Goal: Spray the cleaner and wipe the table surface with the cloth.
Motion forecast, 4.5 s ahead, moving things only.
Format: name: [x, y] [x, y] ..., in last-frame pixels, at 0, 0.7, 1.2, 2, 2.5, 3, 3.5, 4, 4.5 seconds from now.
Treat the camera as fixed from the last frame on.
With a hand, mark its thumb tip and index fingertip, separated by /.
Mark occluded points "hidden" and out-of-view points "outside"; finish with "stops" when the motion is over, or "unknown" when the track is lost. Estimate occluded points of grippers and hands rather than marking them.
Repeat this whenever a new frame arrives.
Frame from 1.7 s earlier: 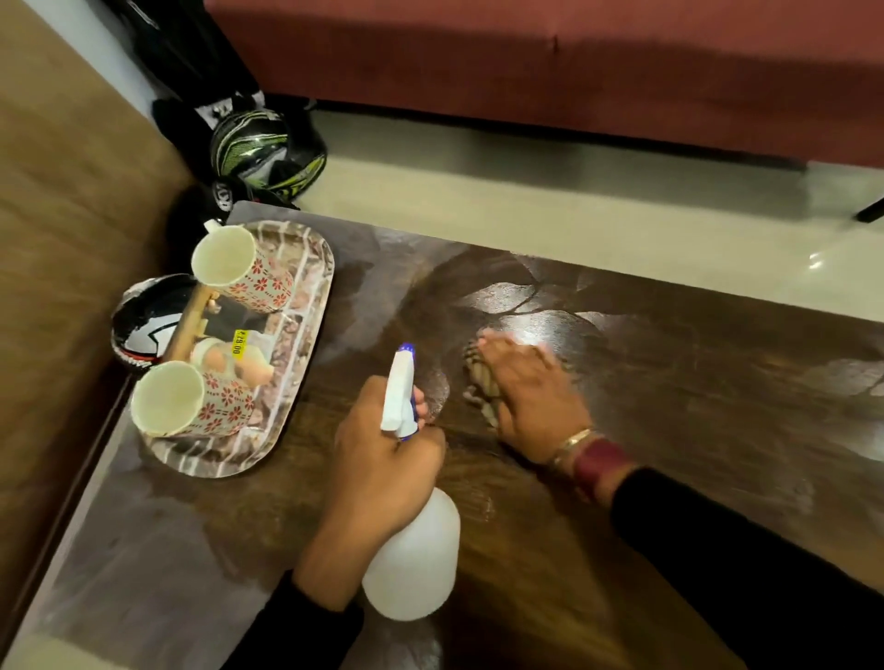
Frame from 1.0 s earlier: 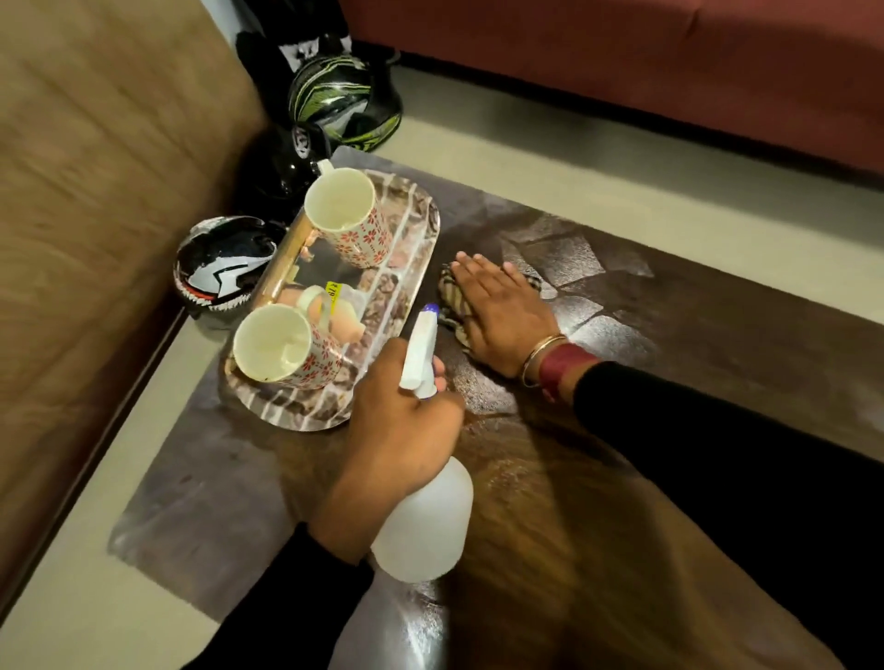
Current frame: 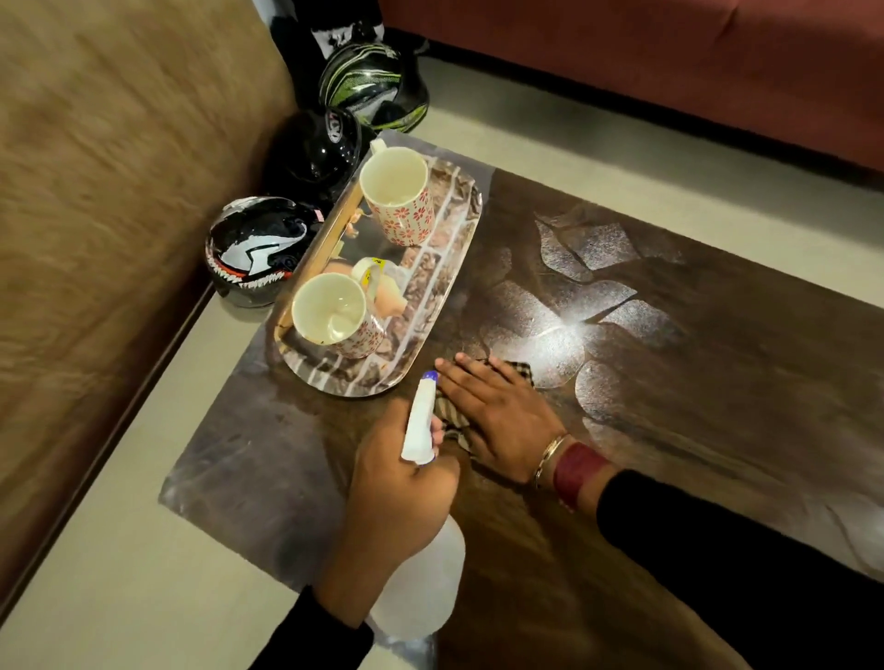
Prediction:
white spray bottle with blue nozzle: [418, 553] outside outside outside outside outside outside outside [511, 561]
checked cloth: [477, 401] [383, 452] [392, 505] [248, 498] [233, 404] [228, 402] [239, 393] [528, 497] [651, 525]
left hand: [452, 457]/[440, 434] [358, 591]/[347, 543] [262, 646]/[269, 602] [204, 580]/[194, 556] [145, 605]/[159, 566] [131, 590]/[139, 533] [154, 606]/[157, 550] [265, 587]/[244, 541] [516, 544]/[540, 501]
right hand: [468, 429]/[442, 372] [361, 476]/[355, 412] [376, 520]/[387, 451] [214, 533]/[224, 471] [211, 429]/[216, 370] [208, 430]/[212, 373] [223, 416]/[229, 358] [514, 514]/[548, 455] [653, 556]/[677, 481]

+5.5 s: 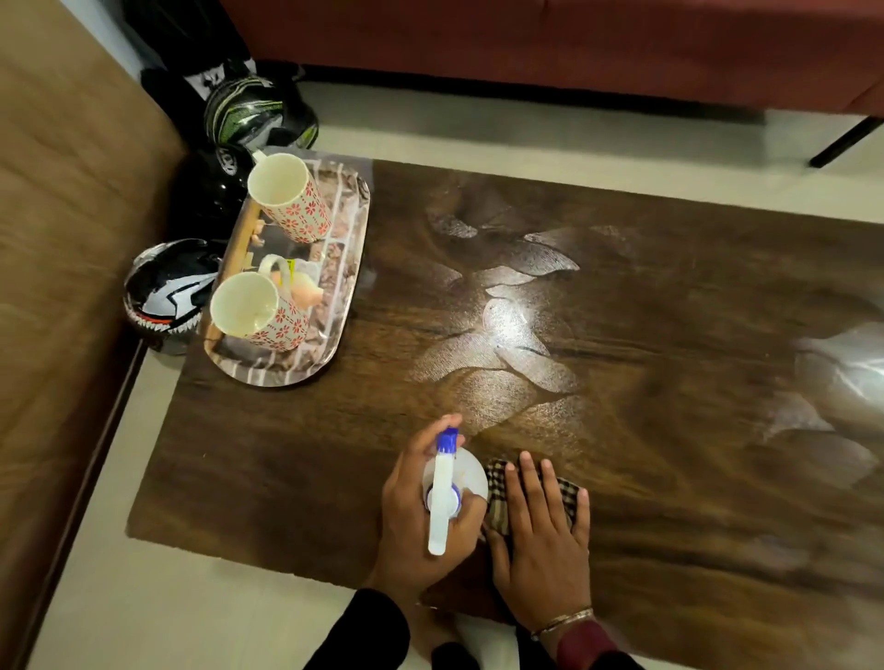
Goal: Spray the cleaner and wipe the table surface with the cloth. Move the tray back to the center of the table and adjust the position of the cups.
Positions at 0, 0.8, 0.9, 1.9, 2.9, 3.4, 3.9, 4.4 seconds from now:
white spray bottle with blue nozzle: [450, 490] [449, 493] [449, 493] [449, 493] [449, 493] [449, 493] [401, 474] [256, 522]
checked cloth: [532, 500] [539, 514] [539, 514] [539, 514] [539, 514] [530, 508] [490, 465] [336, 322]
patterned serving tray: [290, 269] [290, 269] [290, 269] [524, 298] [639, 347] stops
red floral mug: [257, 311] [257, 311] [257, 311] [466, 306] [585, 338] stops
red floral mug: [289, 195] [289, 195] [289, 195] [602, 243] [726, 332] stops
left hand: [465, 494]/[453, 416] [271, 396]/[271, 411] [272, 373]/[267, 392] [416, 349]/[409, 345] [445, 359]/[473, 335] [494, 556]/[439, 409] [408, 440]/[397, 400] [261, 436]/[253, 422]
right hand: [493, 543]/[511, 472] [434, 244]/[435, 235] [390, 197]/[400, 191] [642, 296]/[645, 282] [689, 452]/[718, 434] [510, 544]/[498, 487] [479, 491]/[464, 434] [320, 344]/[313, 296]

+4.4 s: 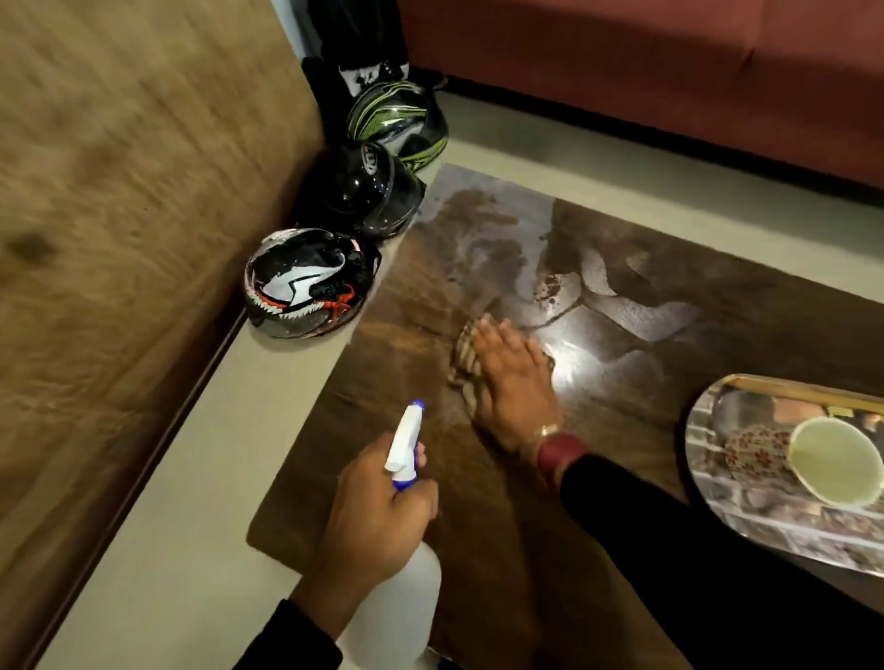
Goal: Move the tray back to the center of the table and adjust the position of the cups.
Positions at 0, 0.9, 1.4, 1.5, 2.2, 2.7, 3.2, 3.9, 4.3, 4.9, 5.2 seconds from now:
white spray bottle with blue nozzle: [395, 573] [368, 479] [397, 467] [400, 463] [406, 400] [394, 427] [367, 476] [371, 533] [422, 516] [429, 529] [433, 535]
checked cloth: [490, 362] [471, 405] [455, 245] [445, 307] [405, 273] [413, 195] [423, 341] [511, 503] [505, 407] [543, 523] [545, 524]
left hand: [421, 482]/[418, 465] [386, 395]/[377, 379] [415, 372]/[409, 355] [426, 367]/[416, 344] [424, 307]/[408, 296] [400, 337]/[389, 328] [385, 383]/[365, 371] [419, 469]/[397, 412] [454, 478]/[461, 426] unknown
right hand: [474, 384]/[475, 331] [462, 426]/[450, 371] [443, 254]/[449, 211] [436, 325]/[427, 278] [397, 292]/[385, 255] [407, 202]/[390, 187] [413, 362]/[401, 313] [498, 525]/[499, 458] [483, 425]/[501, 368] [524, 535]/[563, 486] [523, 537]/[562, 485]

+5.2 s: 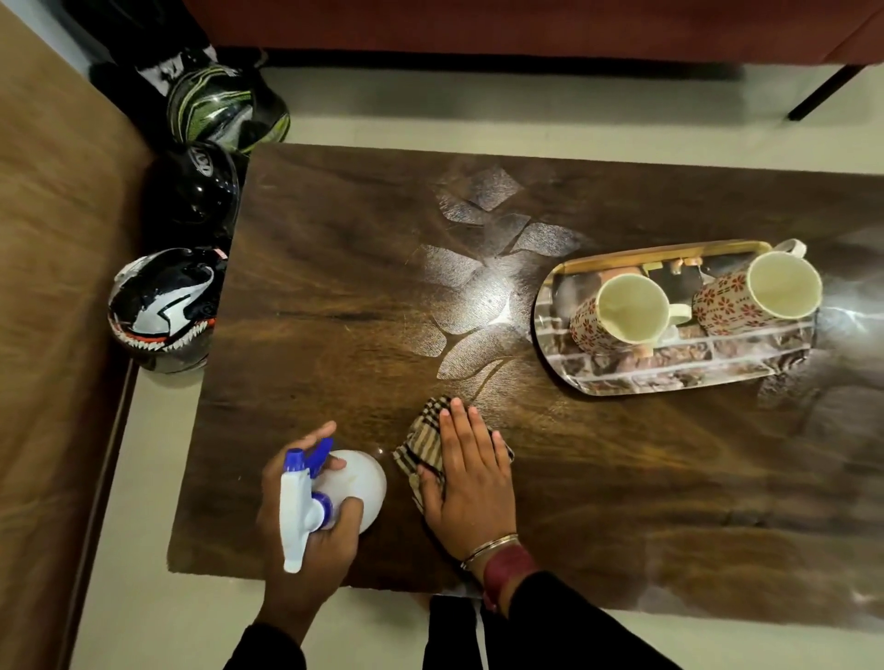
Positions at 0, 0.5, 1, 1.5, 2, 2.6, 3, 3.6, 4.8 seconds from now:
patterned serving tray: [674, 319] [674, 319] [674, 319] [674, 319] [670, 321] [686, 363] [724, 365] stops
red floral mug: [622, 314] [622, 314] [622, 314] [622, 314] [591, 313] [601, 341] [621, 341] [626, 340] [639, 336]
red floral mug: [761, 293] [761, 293] [761, 293] [761, 293] [737, 291] [750, 353] [769, 353] [772, 350] [804, 357]
right hand: [427, 468]/[449, 412] [420, 476]/[447, 418] [478, 486]/[484, 445] [855, 375]/[864, 380] [777, 299]/[770, 294] [800, 373]/[801, 371] [865, 346]/[862, 340] [773, 372]/[814, 309] [795, 395]/[835, 303]

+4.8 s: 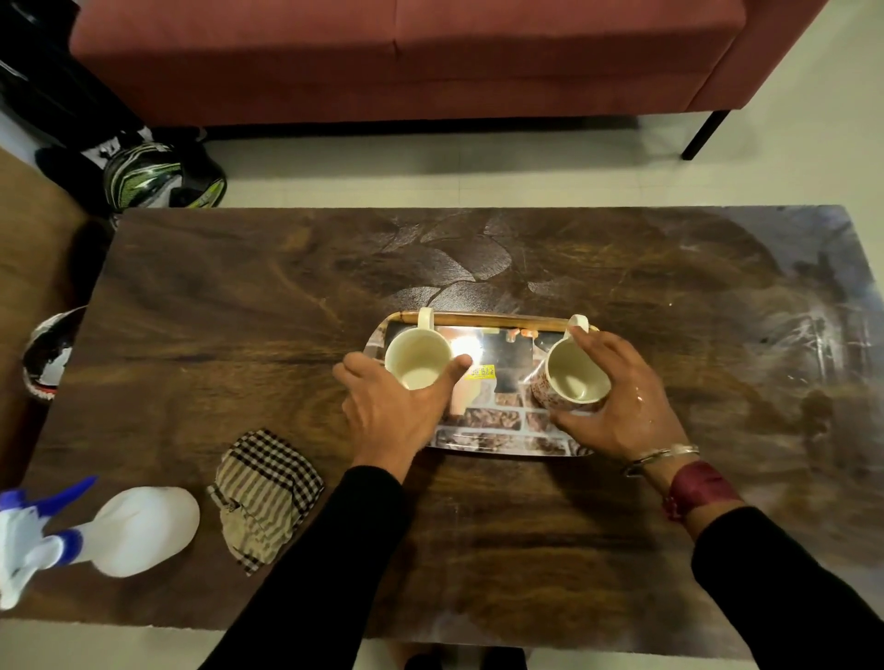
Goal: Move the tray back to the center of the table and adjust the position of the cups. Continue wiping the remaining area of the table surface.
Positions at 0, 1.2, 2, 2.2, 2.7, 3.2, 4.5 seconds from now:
checked cloth: [265, 495] [265, 495] [265, 495] [265, 495] [253, 484] [266, 482] outside
left hand: [464, 358]/[375, 363] [374, 423]/[375, 433] [355, 470]/[343, 467] [292, 499]/[276, 493] [102, 588]/[44, 624] [105, 505]/[96, 473] unknown
right hand: [548, 409]/[575, 322] [607, 402]/[619, 380] [542, 481]/[557, 488] [372, 560]/[386, 527] [209, 524]/[254, 446] [239, 505]/[258, 458] outside

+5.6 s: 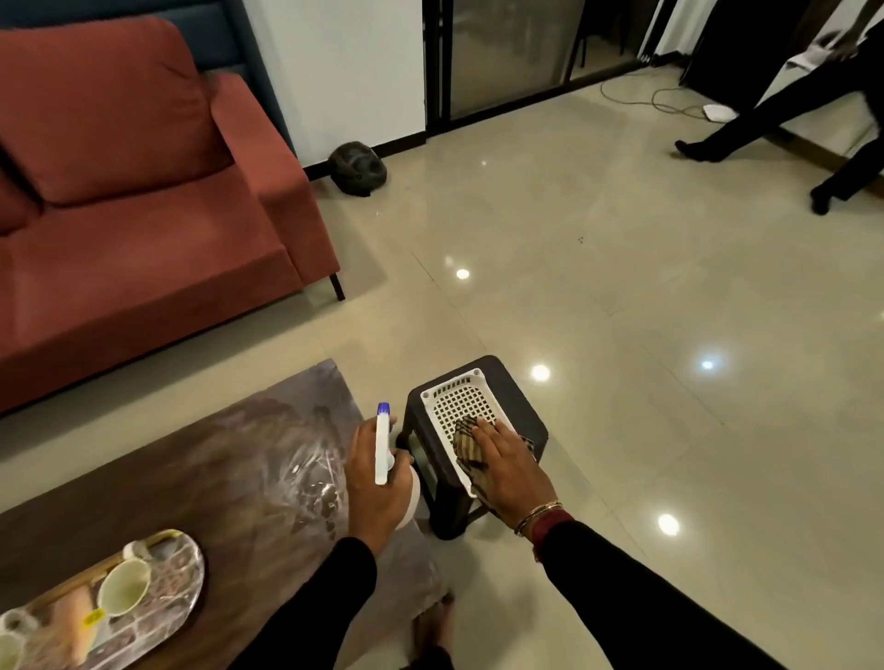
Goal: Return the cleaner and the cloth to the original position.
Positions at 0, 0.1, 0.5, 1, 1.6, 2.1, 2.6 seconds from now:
white spray bottle with blue nozzle: [396, 481] [414, 458] [448, 403] [461, 389] stops
checked cloth: [481, 456] [493, 443] [495, 441] [483, 456] [481, 452] [481, 448] [484, 445]
left hand: [402, 457]/[400, 423] [419, 434]/[417, 402] [451, 383]/[447, 359] [465, 374]/[460, 361] [468, 374]/[455, 365] [471, 373]/[457, 365] [478, 380]/[457, 366]
right hand: [468, 465]/[475, 425] [478, 459]/[483, 421] [492, 468]/[484, 439] [487, 487]/[473, 455] [481, 463]/[466, 435] [477, 469]/[459, 444] [478, 469]/[461, 444]

